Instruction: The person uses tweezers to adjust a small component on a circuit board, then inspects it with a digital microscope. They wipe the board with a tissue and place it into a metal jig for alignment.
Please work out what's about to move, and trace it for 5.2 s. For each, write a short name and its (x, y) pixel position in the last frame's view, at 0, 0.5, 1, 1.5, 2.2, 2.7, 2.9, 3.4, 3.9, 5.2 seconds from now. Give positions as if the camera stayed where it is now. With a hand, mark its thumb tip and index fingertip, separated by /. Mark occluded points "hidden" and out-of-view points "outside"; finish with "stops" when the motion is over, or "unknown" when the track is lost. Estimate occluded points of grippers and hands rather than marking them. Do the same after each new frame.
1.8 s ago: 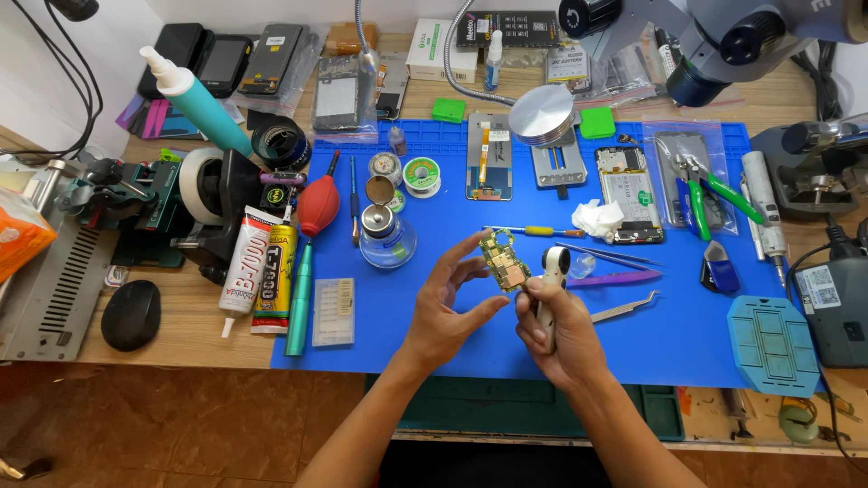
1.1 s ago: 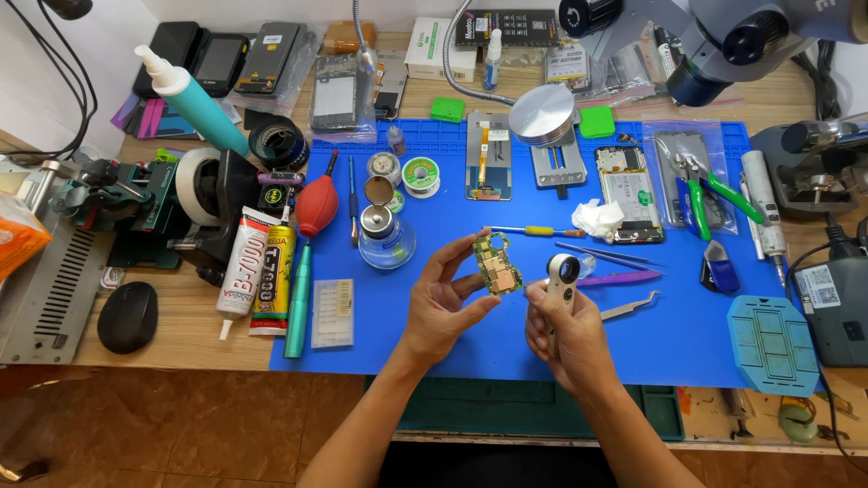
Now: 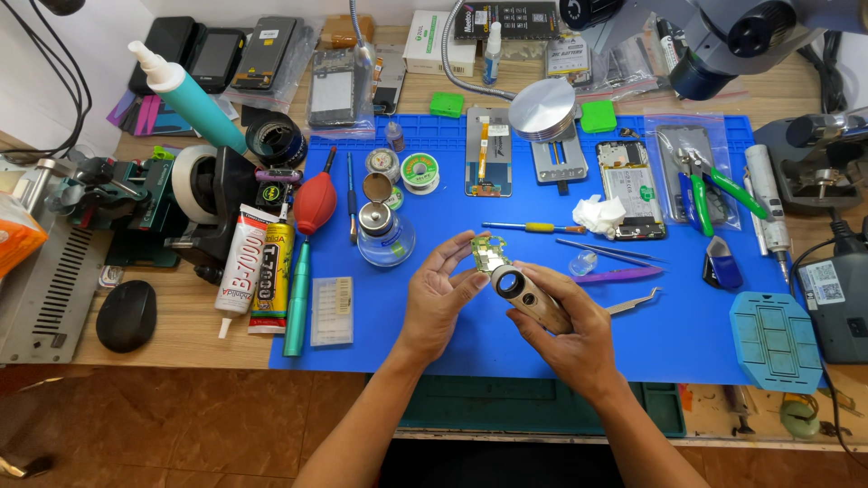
small green circuit board: (490, 255) (487, 254) (486, 254) (485, 256) (452, 237) (455, 260) (457, 264) (460, 265) (465, 265) (466, 268)
white handheld magnifier: (532, 298) (532, 298) (531, 301) (530, 299) (559, 277) (635, 242) (644, 245) stops
curved silver tweezers: (629, 305) (629, 305) (629, 305) (629, 305) (629, 305) (629, 305) (629, 305) (592, 318) (599, 281) (524, 277)
left hand: (486, 275)/(470, 233) (485, 273)/(469, 233) (485, 273)/(468, 234) (487, 273)/(469, 237) (461, 264)/(424, 223) (465, 260)/(452, 236) (461, 259)/(457, 249) (457, 259)/(458, 254) (465, 261)/(464, 257) (465, 261)/(461, 260)
right hand: (508, 310)/(526, 270) (509, 309)/(529, 269) (512, 313)/(531, 272) (510, 311)/(529, 272) (552, 277)/(551, 270) (628, 252)/(633, 225) (639, 289)/(622, 275) (607, 324)/(604, 304) (615, 302)/(606, 281) (509, 272)/(526, 272)

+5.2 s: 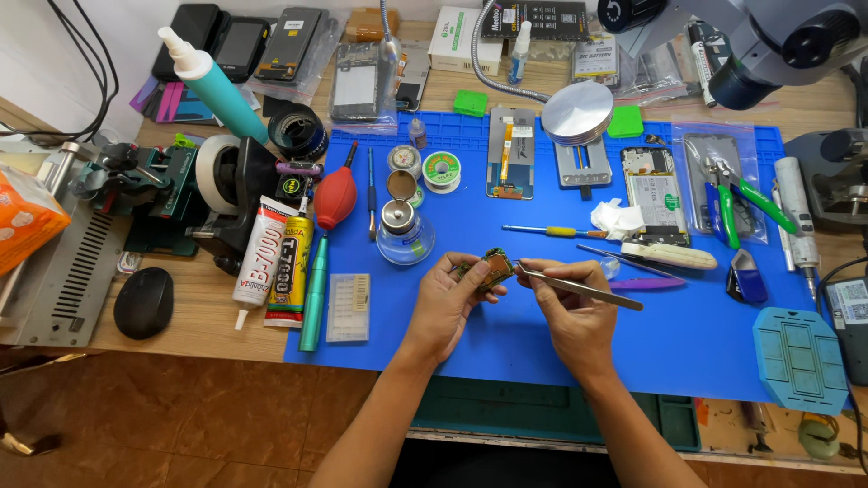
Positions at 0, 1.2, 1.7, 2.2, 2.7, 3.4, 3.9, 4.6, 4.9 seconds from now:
curved silver tweezers: (579, 287) (582, 277) (584, 277) (585, 279) (590, 277) (592, 278) (595, 279) (600, 276) (602, 277)

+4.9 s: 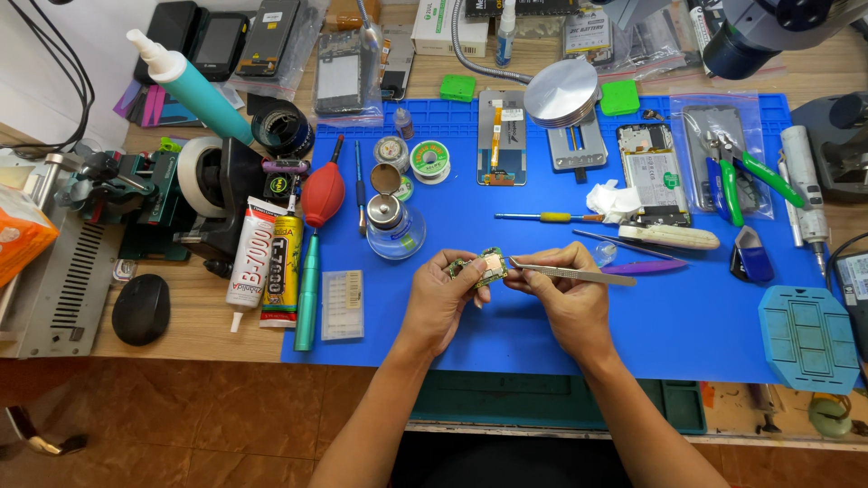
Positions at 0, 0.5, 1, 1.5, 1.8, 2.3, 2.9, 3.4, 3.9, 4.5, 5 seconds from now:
left hand: (483, 261)/(477, 259) (484, 262)/(478, 259) (484, 262)/(478, 259) (482, 262)/(476, 259) (483, 262)/(477, 259) (483, 260)/(474, 254) (482, 259)/(474, 241) stops

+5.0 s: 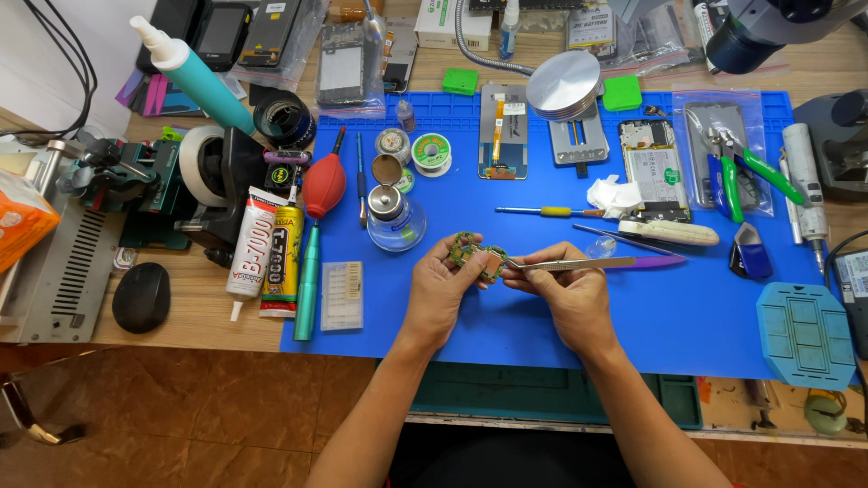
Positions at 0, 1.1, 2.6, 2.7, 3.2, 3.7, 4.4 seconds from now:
curved silver tweezers: (572, 264) (571, 278) (567, 269) (568, 269) (574, 273) (584, 291) (579, 292)
left hand: (485, 254)/(476, 238) (479, 252)/(471, 237) (474, 251)/(477, 234) (474, 251)/(476, 235) (475, 255)/(471, 221) (465, 248)/(474, 219) (461, 245)/(485, 226)
right hand: (525, 268)/(525, 263) (527, 256)/(519, 248) (523, 267)/(515, 258) (522, 267)/(514, 260) (526, 271)/(519, 264) (546, 271)/(531, 262) (521, 277)/(526, 264)

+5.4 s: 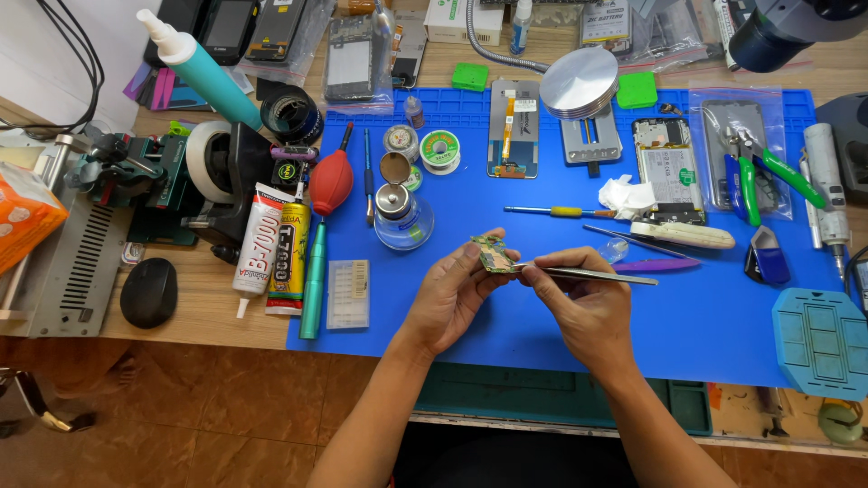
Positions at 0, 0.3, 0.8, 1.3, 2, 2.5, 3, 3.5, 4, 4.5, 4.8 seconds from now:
small green circuit board: (494, 255) (494, 255) (495, 254) (495, 254) (493, 253) (492, 254) (468, 250) (470, 249) (494, 246) stops
curved silver tweezers: (587, 274) (588, 275) (588, 272) (592, 270) (592, 280) (606, 280) (513, 218) (489, 217) stops
purple toothbrush: (647, 266) (647, 266) (647, 266) (647, 266) (647, 266) (647, 266) (647, 266) (647, 266) (608, 269) (613, 270) (618, 278)
left hand: (473, 245)/(501, 230) (474, 245)/(501, 231) (474, 245)/(503, 233) (473, 245)/(503, 233) (472, 244)/(500, 230) (472, 245)/(500, 229) (448, 243)/(464, 216) (453, 242)/(466, 214) (477, 237)/(492, 210) (475, 239)/(499, 221) (470, 237)/(495, 220)
right hand: (527, 271)/(539, 265) (526, 270)/(539, 263) (527, 266)/(539, 262) (528, 267)/(542, 262) (529, 269)/(544, 265) (538, 265)/(553, 257) (536, 247)/(535, 242) (689, 218)/(693, 215) (634, 250)/(635, 235) (639, 250)/(637, 240) (634, 282)/(633, 273)

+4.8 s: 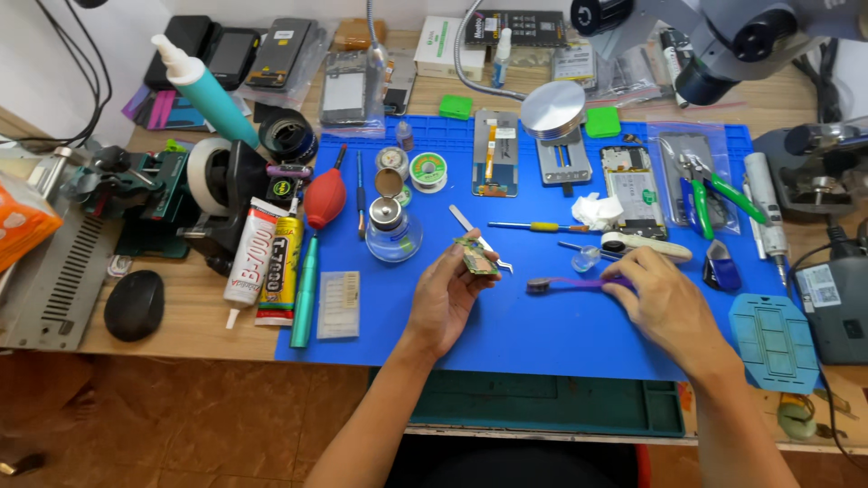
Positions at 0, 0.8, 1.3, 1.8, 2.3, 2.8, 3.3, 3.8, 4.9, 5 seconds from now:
small green circuit board: (477, 259) (472, 258) (470, 260) (473, 258) (526, 287) (530, 300) stops
purple toothbrush: (591, 285) (682, 265) (748, 250) stops
metal precision knife: (753, 222) (753, 222) (762, 207) (760, 216) (764, 255) (676, 252) (644, 246) (587, 283) (554, 266) (551, 265)
crumpled white tissue: (597, 211) (597, 211) (597, 211) (597, 211) (597, 211) (597, 211) (582, 187) (555, 237) (505, 223) (494, 214)
left hand: (457, 246)/(479, 232) (456, 247)/(476, 232) (454, 248)/(475, 233) (458, 247)/(477, 232) (531, 310)/(519, 269) (572, 213)/(579, 198) (577, 192)/(574, 193) (546, 245)/(554, 237) (495, 228)/(499, 222) (486, 225)/(487, 217)
right hand: (605, 290)/(604, 281) (687, 244)/(682, 228) (763, 233)/(763, 233) (756, 243)/(763, 265) (775, 291)/(782, 265) (702, 277)/(684, 267) (676, 275)/(659, 257) (575, 285)/(564, 267) (567, 272)/(543, 278) (563, 273)/(542, 279)

